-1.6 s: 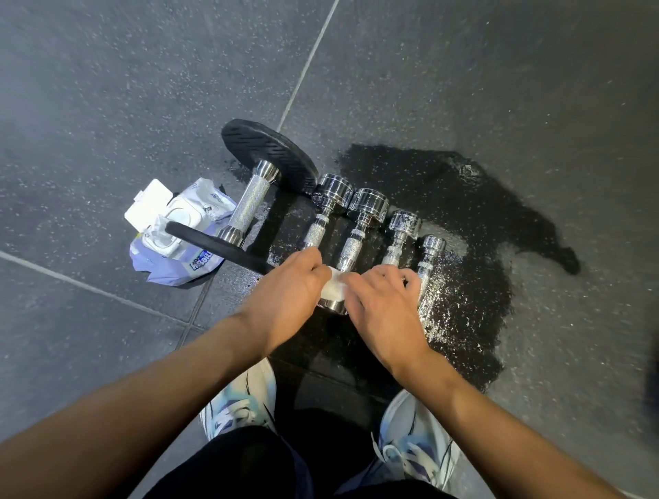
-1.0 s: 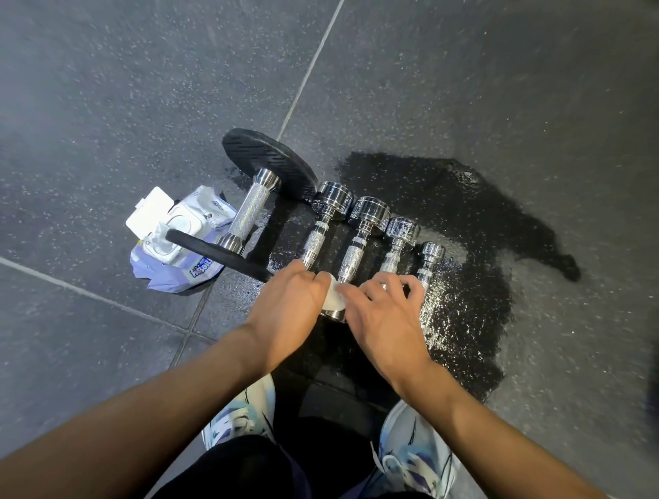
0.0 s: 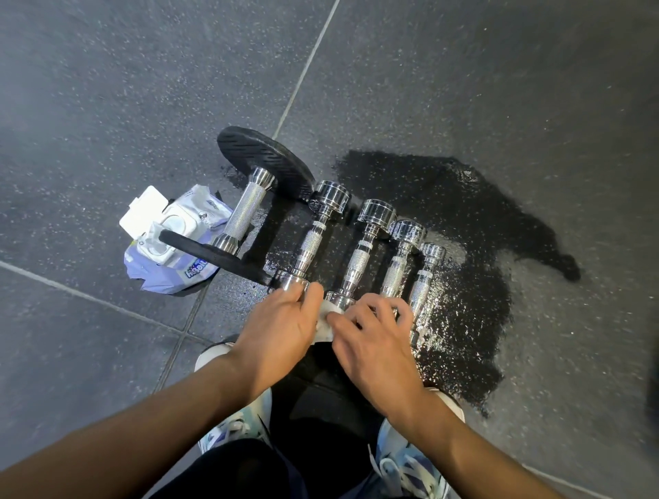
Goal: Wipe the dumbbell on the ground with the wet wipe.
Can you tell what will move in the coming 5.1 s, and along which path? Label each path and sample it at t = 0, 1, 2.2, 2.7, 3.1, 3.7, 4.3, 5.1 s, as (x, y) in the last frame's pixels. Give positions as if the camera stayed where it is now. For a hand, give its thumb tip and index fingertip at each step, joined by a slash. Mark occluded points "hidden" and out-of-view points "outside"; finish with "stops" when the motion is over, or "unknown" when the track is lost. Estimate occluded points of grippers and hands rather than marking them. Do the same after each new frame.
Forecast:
white wet wipe: (325, 321) (339, 275) (348, 263) (408, 197) (414, 217) (407, 236) (411, 260) (389, 233)
left hand: (306, 324)/(311, 311) (323, 263)/(337, 254) (343, 253)/(347, 249) (400, 169)/(404, 170) (394, 212)/(393, 216) (371, 272)/(381, 262) (388, 230)/(388, 235) (356, 260)/(371, 266)
right hand: (338, 330)/(330, 319) (366, 250)/(367, 261) (364, 261)/(356, 268) (436, 201)/(432, 176) (433, 231)/(422, 211) (402, 283)/(396, 265) (413, 252)/(406, 254) (402, 237)/(407, 237)

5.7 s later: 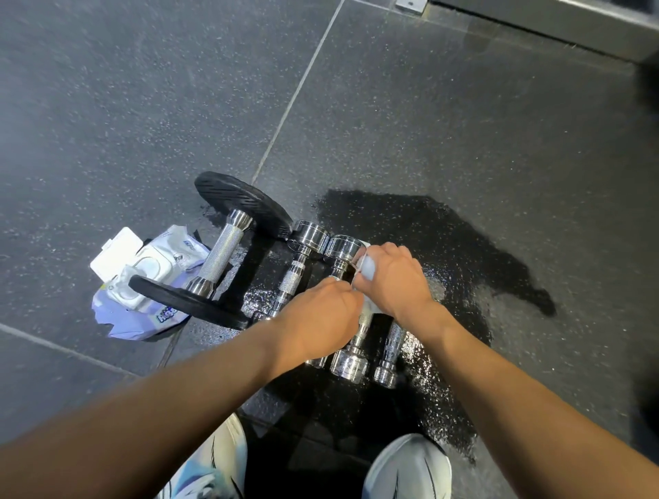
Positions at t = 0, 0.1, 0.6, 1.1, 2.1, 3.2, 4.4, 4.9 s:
white wet wipe: (367, 273) (365, 273) (367, 279) (370, 281) (355, 320) (357, 383) (351, 377) (356, 376)
left hand: (349, 307)/(352, 313) (354, 309)/(354, 313) (350, 310)/(350, 315) (336, 303)/(354, 286) (324, 309)/(348, 291) (340, 378)/(351, 361) (325, 393)/(326, 394) (322, 385)/(321, 378)
right hand: (358, 276)/(365, 259) (360, 275)/(366, 257) (371, 267)/(378, 248) (389, 284)/(401, 249) (369, 351)/(338, 325) (370, 383)/(359, 350) (367, 398)/(358, 382) (369, 383)/(362, 368)

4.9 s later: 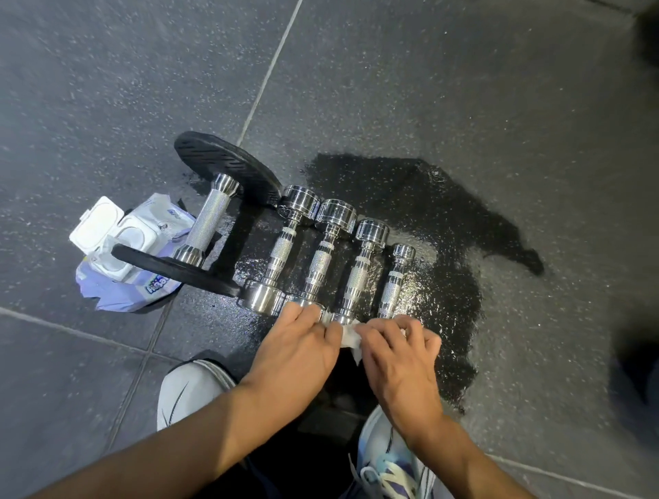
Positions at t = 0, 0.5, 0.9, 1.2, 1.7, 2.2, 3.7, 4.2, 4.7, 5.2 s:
white wet wipe: (350, 337) (357, 326) (356, 330) (352, 344) (353, 319) (345, 325) (342, 348) (353, 330) (346, 327) (362, 267)
left hand: (317, 346)/(316, 341) (332, 326)/(338, 309) (320, 334)/(338, 318) (313, 350)/(333, 331) (314, 323)/(336, 305) (334, 305)/(351, 306) (322, 340)/(324, 338) (319, 335)/(323, 337) (305, 326)/(329, 321) (337, 269)/(360, 256)
right hand: (363, 344)/(357, 330) (374, 329)/(366, 322) (369, 342)/(367, 338) (368, 352)/(364, 354) (372, 325)/(368, 325) (363, 330)/(353, 315) (355, 358)/(346, 349) (374, 324)/(366, 331) (364, 326)/(363, 324) (382, 257)/(380, 265)

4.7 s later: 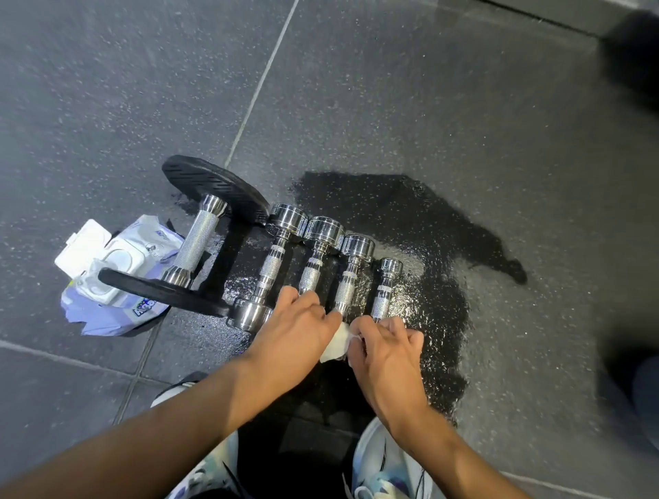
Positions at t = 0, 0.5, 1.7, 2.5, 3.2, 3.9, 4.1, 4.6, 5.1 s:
white wet wipe: (337, 343) (351, 283) (343, 330) (354, 290) (352, 277) (351, 232) (359, 237) (353, 251) (338, 296)
left hand: (295, 344)/(319, 338) (326, 286)/(348, 272) (334, 311)/(338, 315) (342, 262)/(346, 270) (350, 275)/(362, 269) (319, 288)/(324, 278) (314, 291)/(319, 274) (311, 297)/(318, 271) (305, 302)/(316, 278)
right hand: (355, 341)/(353, 339) (370, 272)/(368, 280) (349, 322)/(346, 322) (371, 281)/(369, 282) (350, 269)/(348, 260) (364, 246)/(356, 234) (361, 262)/(356, 254) (377, 239)/(368, 230) (347, 307)/(336, 290)

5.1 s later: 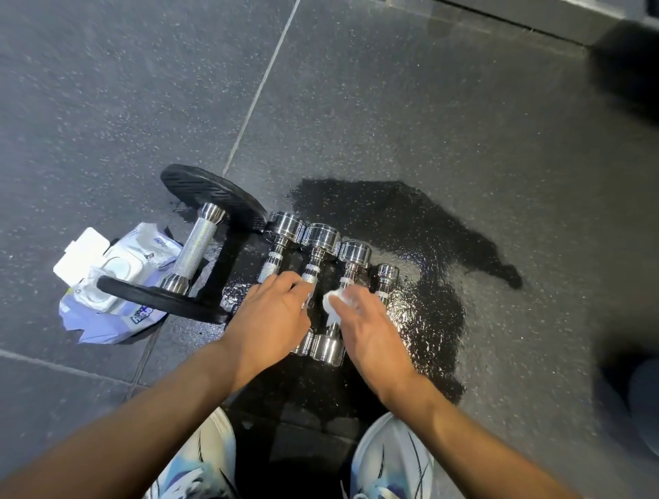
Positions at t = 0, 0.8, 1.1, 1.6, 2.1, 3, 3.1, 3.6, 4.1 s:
white wet wipe: (335, 302) (342, 286) (336, 313) (349, 301) (333, 321) (317, 317) (319, 310) (333, 322) (343, 320)
right hand: (344, 314)/(333, 296) (365, 284)/(351, 268) (352, 324)/(337, 306) (371, 295)/(354, 290) (345, 331)/(328, 330) (318, 343)/(308, 319) (309, 345)/(312, 321) (347, 341)/(344, 329) (345, 332)/(352, 322)

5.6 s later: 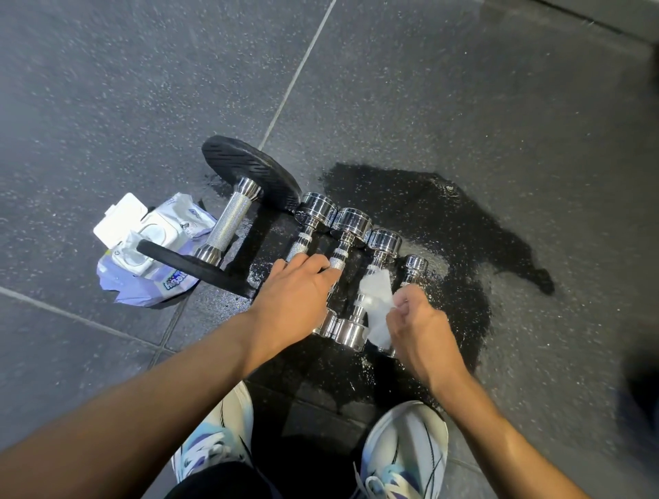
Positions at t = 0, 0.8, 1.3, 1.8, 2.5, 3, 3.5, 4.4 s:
white wet wipe: (377, 301) (371, 298) (362, 305) (333, 285) (334, 290) (366, 283) (375, 274) (378, 273)
left hand: (313, 290)/(340, 262) (318, 289)/(340, 263) (319, 290)/(342, 260) (308, 280)/(333, 261) (313, 278)/(338, 267) (364, 249)/(356, 265) (375, 231)/(372, 242) (361, 256)/(369, 250)
right hand: (399, 308)/(396, 310) (369, 331)/(373, 304) (372, 323)/(372, 307) (343, 300)/(342, 290) (339, 300)/(339, 293) (379, 277)/(371, 281) (385, 277)/(381, 265) (398, 271)/(398, 262)

